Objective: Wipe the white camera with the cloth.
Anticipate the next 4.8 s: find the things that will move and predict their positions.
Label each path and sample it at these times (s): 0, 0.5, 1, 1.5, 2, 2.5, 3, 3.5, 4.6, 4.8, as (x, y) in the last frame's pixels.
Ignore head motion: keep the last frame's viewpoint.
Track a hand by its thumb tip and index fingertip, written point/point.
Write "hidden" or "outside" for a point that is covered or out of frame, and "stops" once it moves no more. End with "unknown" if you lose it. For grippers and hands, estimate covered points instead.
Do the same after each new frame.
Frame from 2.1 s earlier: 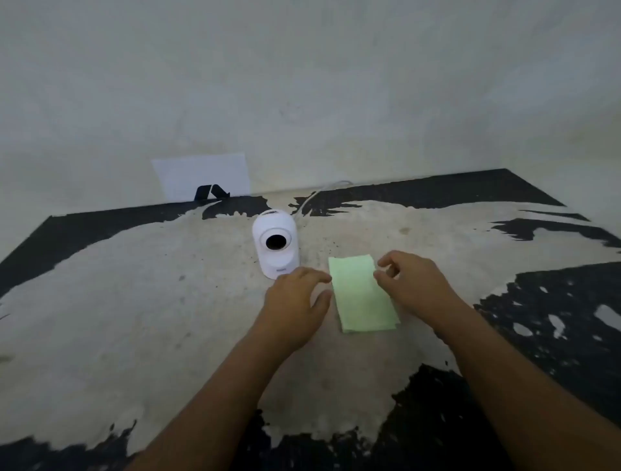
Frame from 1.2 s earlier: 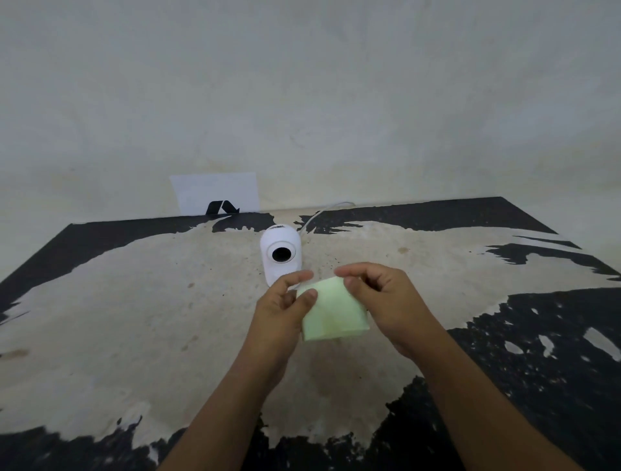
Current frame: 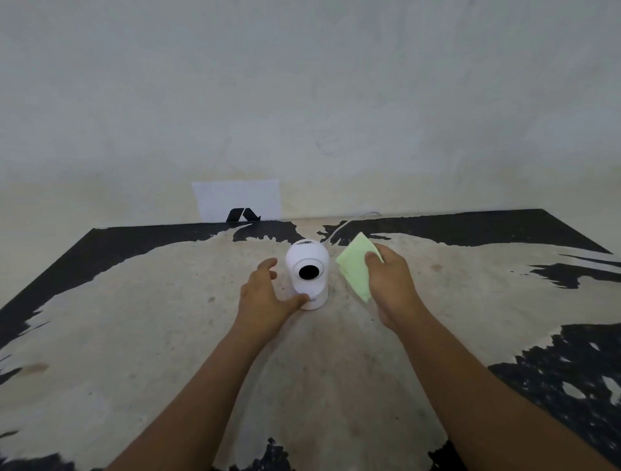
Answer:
light green cloth: (357, 265) (317, 243) (298, 236) (284, 250) (292, 244) (316, 253) (285, 270) (284, 266) (329, 308) (347, 288)
left hand: (310, 299)/(277, 264) (320, 295)/(292, 265) (310, 290)/(289, 262) (310, 288)/(297, 271) (311, 291)/(291, 270) (321, 273)/(313, 232) (320, 292)/(300, 265) (298, 276)/(302, 267) (321, 304)/(331, 301) (294, 280)/(299, 286)
right hand: (366, 254)/(354, 246) (313, 245)/(312, 229) (284, 248)/(302, 227) (267, 256)/(284, 238) (272, 252)/(283, 230) (328, 214)/(331, 201) (328, 234)/(312, 232) (323, 244)/(305, 236) (325, 305)/(322, 303) (354, 284)/(352, 288)

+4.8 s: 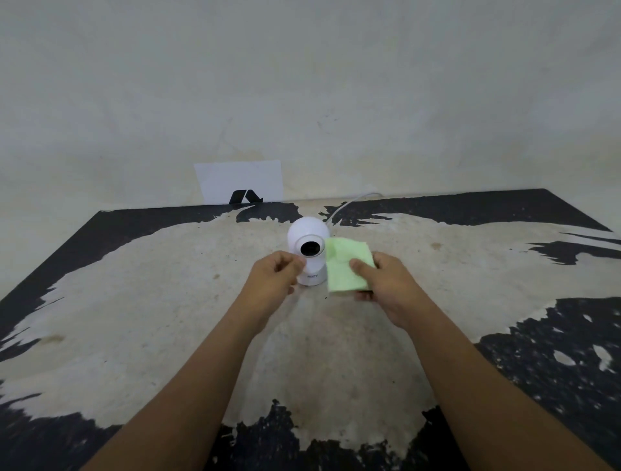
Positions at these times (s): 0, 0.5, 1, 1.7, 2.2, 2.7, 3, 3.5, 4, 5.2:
light green cloth: (347, 264) (331, 245) (331, 243) (326, 259) (326, 270) (300, 270) (321, 268) (306, 267) (321, 249) (297, 250)
left hand: (296, 256)/(300, 261) (292, 228)/(299, 232) (292, 229)/(299, 234) (292, 230)/(299, 234) (291, 230)/(298, 233) (292, 230)/(299, 234) (291, 230)/(298, 234) (292, 231)/(298, 237) (291, 231)/(299, 237) (296, 258)/(301, 237)
right hand: (354, 260)/(352, 264) (321, 257)/(320, 238) (307, 242)/(325, 240) (329, 269)/(324, 265) (322, 267)/(338, 249) (297, 258)/(318, 230) (318, 257)/(317, 231) (298, 255)/(318, 233) (312, 241)/(314, 240) (326, 229)/(316, 217)

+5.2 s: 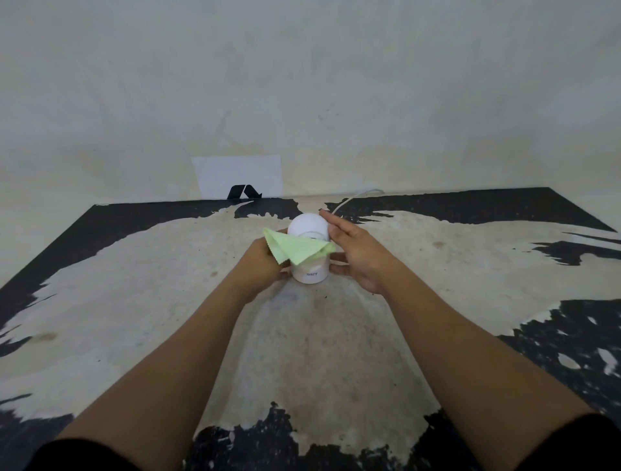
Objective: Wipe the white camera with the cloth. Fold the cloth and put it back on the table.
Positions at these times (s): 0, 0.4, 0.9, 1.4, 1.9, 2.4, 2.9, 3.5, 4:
light green cloth: (297, 249) (324, 269) (333, 285) (322, 272) (304, 290) (304, 287) (334, 308) (381, 307) (410, 310)
left hand: (296, 257)/(301, 235) (311, 259)/(295, 234) (321, 277)/(286, 244) (314, 265)/(289, 240) (285, 276)/(283, 250) (295, 288)/(304, 296) (312, 301)/(330, 299) (396, 320)/(353, 278) (380, 305)/(393, 296)
right hand: (327, 227)/(317, 214) (329, 230)/(318, 214) (319, 233)/(317, 213) (323, 225)/(315, 212) (324, 226)/(316, 212) (328, 233)/(330, 209) (356, 294)/(350, 310) (395, 291)/(396, 303) (432, 292)/(431, 301)

